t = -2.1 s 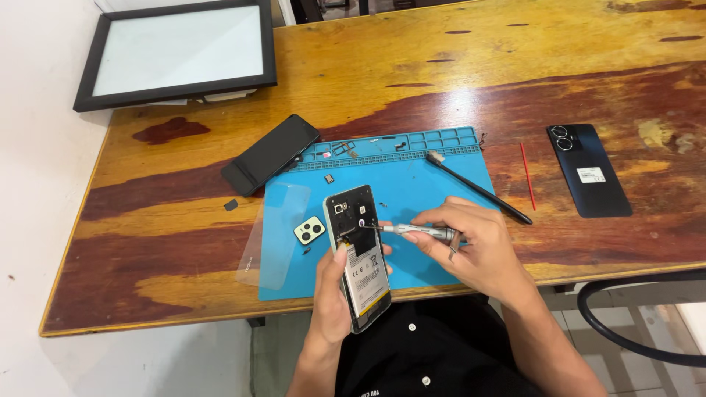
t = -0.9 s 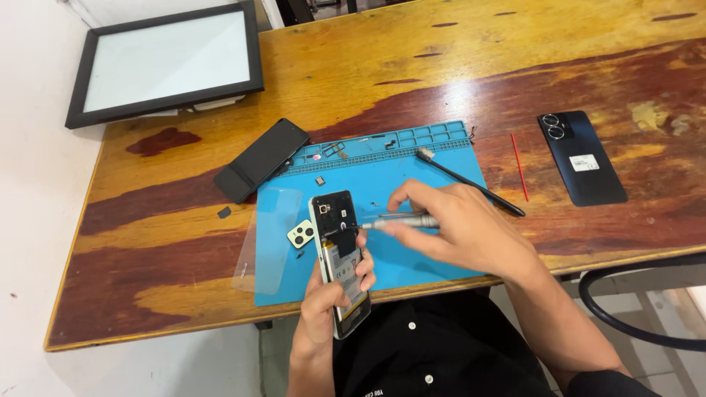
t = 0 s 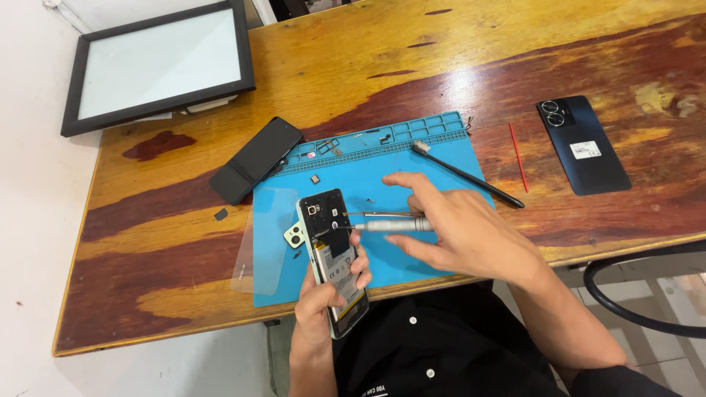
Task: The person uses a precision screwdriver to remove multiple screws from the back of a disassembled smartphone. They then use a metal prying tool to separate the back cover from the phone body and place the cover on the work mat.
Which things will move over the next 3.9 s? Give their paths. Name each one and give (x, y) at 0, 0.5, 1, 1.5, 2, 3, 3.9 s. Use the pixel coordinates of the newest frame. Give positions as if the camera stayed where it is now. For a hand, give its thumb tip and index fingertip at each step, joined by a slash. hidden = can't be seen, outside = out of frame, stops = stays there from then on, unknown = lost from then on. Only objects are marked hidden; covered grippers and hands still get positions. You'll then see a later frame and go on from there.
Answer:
opened smartphone with exposed battery: (334, 262) (332, 260) (330, 254) stops
silver precision screwdriver: (388, 225) (407, 221) (425, 224) (428, 222) (421, 206) (419, 184) (369, 226)
thin metal prying tool: (386, 214) (401, 207) (409, 227) (408, 224) (411, 209) (413, 187) (360, 214)
left hand: (332, 304)/(350, 224) (335, 294)/(351, 225) (334, 281)/(350, 219) (328, 285)/(342, 215) stops
right hand: (392, 243)/(388, 178) (397, 233)/(400, 215) (433, 241)/(405, 202) (430, 240)/(394, 204) (416, 217)/(403, 198) (419, 198)/(411, 170) (365, 227)/(351, 215)

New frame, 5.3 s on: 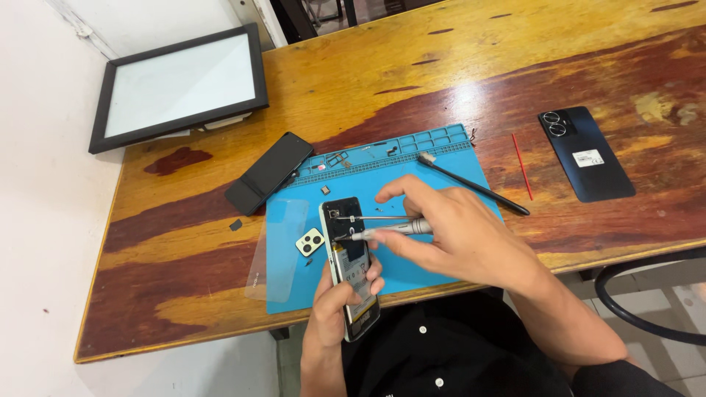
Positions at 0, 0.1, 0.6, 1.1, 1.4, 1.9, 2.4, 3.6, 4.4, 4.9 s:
silver precision screwdriver: (386, 230) (384, 231) (389, 230) (404, 222) (367, 234) (336, 257) (329, 260) (329, 271) (335, 266) (347, 249)
thin metal prying tool: (377, 217) (376, 218) (382, 212) (404, 210) (365, 223) (329, 249) (321, 254) (319, 265) (324, 261) (339, 244)
left hand: (350, 298)/(369, 244) (350, 299)/(366, 242) (350, 295)/(365, 239) (352, 296)/(370, 234) (351, 296)/(372, 250) (350, 299)/(364, 250) (352, 301)/(371, 257) (350, 301)/(367, 273) (350, 299)/(370, 271) (353, 299)/(371, 250)
right hand: (379, 241)/(384, 199) (389, 250)/(383, 184) (390, 253)/(395, 185) (403, 234)/(401, 227) (358, 256)/(355, 243) (346, 256)/(337, 239) (350, 253)/(342, 236) (349, 261)/(341, 242) (360, 258)/(349, 237) (359, 247)/(348, 235)

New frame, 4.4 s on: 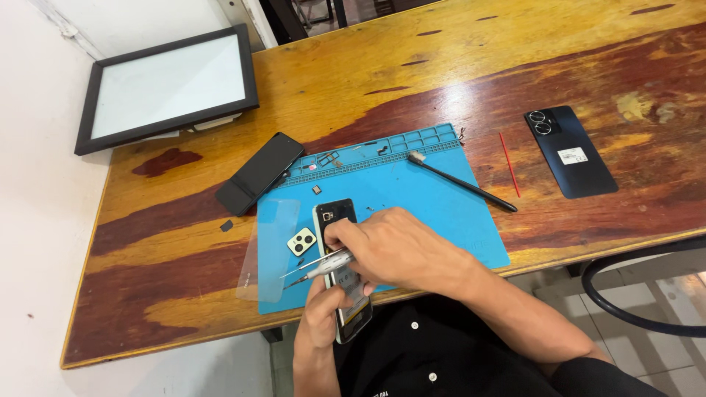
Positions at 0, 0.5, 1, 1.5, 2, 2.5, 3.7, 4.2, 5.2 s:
opened smartphone with exposed battery: (343, 273) (342, 270) (339, 267) (336, 262) (331, 264) (330, 259) (358, 223) (290, 203) (320, 233)
silver precision screwdriver: (325, 266) (338, 249) (370, 221) (411, 213) (418, 208) (416, 209) (427, 202) (441, 188) (399, 227)
thin metal prying tool: (314, 261) (329, 244) (365, 211) (405, 202) (411, 195) (409, 197) (422, 187) (441, 166) hidden
left hand: (342, 299)/(361, 271) (345, 299)/(363, 250) (341, 296)/(356, 239) (337, 291)/(350, 217) (323, 303)/(344, 221) (329, 304)/(353, 231) (326, 259)/(349, 192) (314, 218)/(290, 195) (337, 244)/(327, 220)
right hand: (351, 258)/(340, 236) (350, 246)/(338, 234) (380, 222)/(369, 202) (418, 221)/(412, 203) (417, 212)/(415, 201) (417, 215)/(415, 206) (421, 204)/(424, 199) (429, 191)/(441, 186) (399, 237)/(397, 215)

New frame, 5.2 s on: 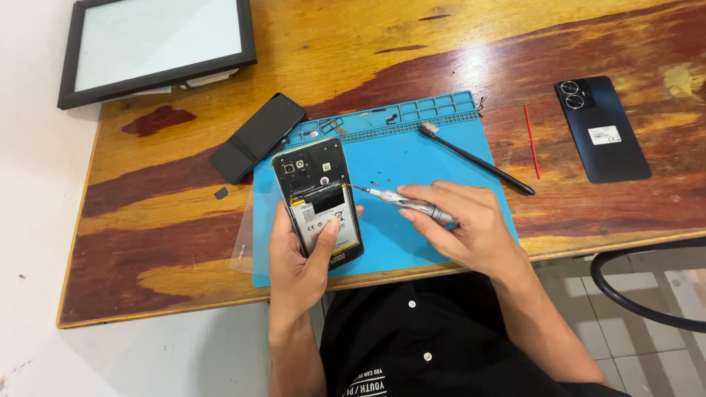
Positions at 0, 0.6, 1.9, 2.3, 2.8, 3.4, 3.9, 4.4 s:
opened smartphone with exposed battery: (319, 205) (330, 208) (328, 227) (327, 226) (329, 226) (329, 227) (331, 226) (337, 203)
silver precision screwdriver: (406, 203) (412, 198) (399, 206) (399, 206) (399, 206) (401, 201) (404, 201) (436, 187)
thin metal prying tool: hidden hidden hidden hidden hidden (402, 189) (410, 186) (442, 173)
left hand: (336, 218)/(327, 191) (343, 232)/(331, 185) (317, 263)/(340, 205) (314, 261)/(340, 207) (315, 263)/(341, 209) (316, 264)/(342, 205) (320, 264)/(343, 207) (340, 246)/(335, 170)
right hand: (405, 214)/(404, 190) (407, 204)/(407, 183) (391, 216)/(389, 200) (392, 216)/(391, 200) (392, 214)/(389, 200) (393, 206)/(398, 179) (401, 207)/(413, 169) (431, 194)/(438, 180)

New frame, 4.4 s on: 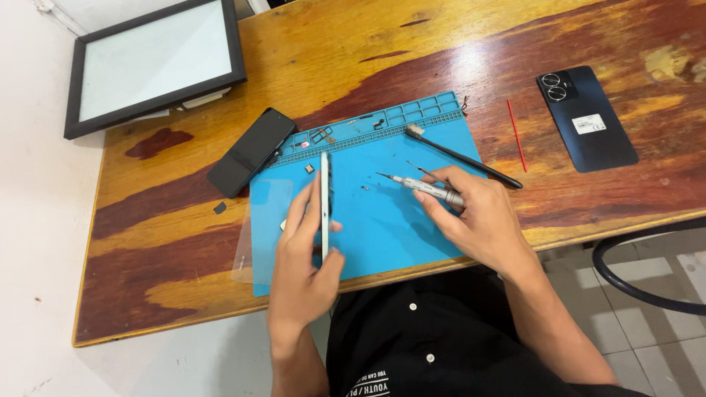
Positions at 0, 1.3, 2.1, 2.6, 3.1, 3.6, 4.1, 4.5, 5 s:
opened smartphone with exposed battery: (327, 212) (331, 235) (334, 239) (334, 241) (334, 246) (335, 247) (335, 248) (335, 247) (332, 232)
silver precision screwdriver: (426, 189) (428, 202) (423, 204) (416, 197) (408, 201) (413, 197) (414, 197) (415, 197) (436, 177)
thin metal prying tool: (430, 174) (441, 199) (423, 195) (413, 189) (405, 196) (412, 180) (411, 181) (412, 181) (442, 163)
left hand: (332, 253)/(322, 179) (311, 267)/(340, 205) (312, 274)/(345, 216) (315, 276)/(348, 229) (314, 280)/(344, 235) (318, 284)/(347, 234) (318, 283)/(347, 233) (315, 283)/(346, 230) (324, 273)/(334, 206)
right hand: (421, 196)/(427, 181) (422, 209)/(423, 194) (414, 210)/(415, 197) (411, 197)/(415, 192) (403, 214)/(397, 195) (403, 199)/(414, 152) (404, 205)/(419, 149) (409, 225)/(421, 157) (429, 186)/(433, 176)

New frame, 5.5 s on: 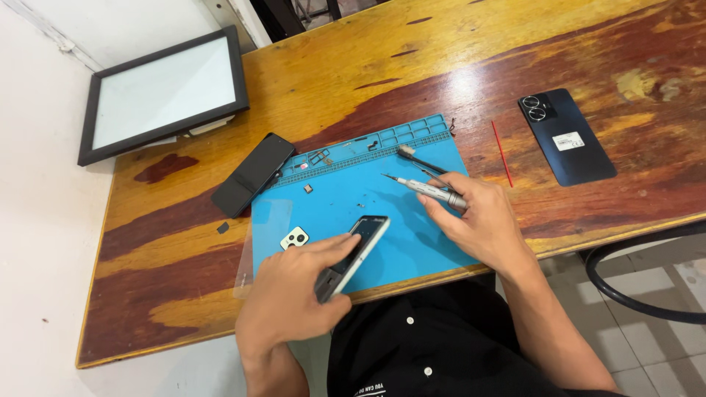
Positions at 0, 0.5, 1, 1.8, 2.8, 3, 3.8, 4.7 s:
opened smartphone with exposed battery: (351, 258) (334, 237) (334, 238) (329, 239) (336, 236) (335, 235) (332, 261) (339, 266)
silver precision screwdriver: (429, 191) (410, 226) (397, 222) (401, 222) (402, 224) (404, 218) (409, 217) (416, 221)
thin metal prying tool: (432, 175) (401, 221) (390, 217) (391, 217) (392, 218) (394, 212) hidden (417, 213)
left hand: (337, 296)/(359, 236) (324, 274)/(337, 219) (324, 273)/(337, 218) (319, 274)/(330, 223) (321, 251)/(340, 208) (319, 251)/(338, 209) (311, 291)/(328, 208) (319, 309)/(340, 223)
right hand: (423, 199)/(428, 187) (406, 237)/(407, 226) (393, 234)/(396, 218) (398, 232)/(401, 221) (398, 233)/(403, 224) (403, 227)/(411, 224) (409, 227)/(404, 214) (403, 220)/(406, 218)

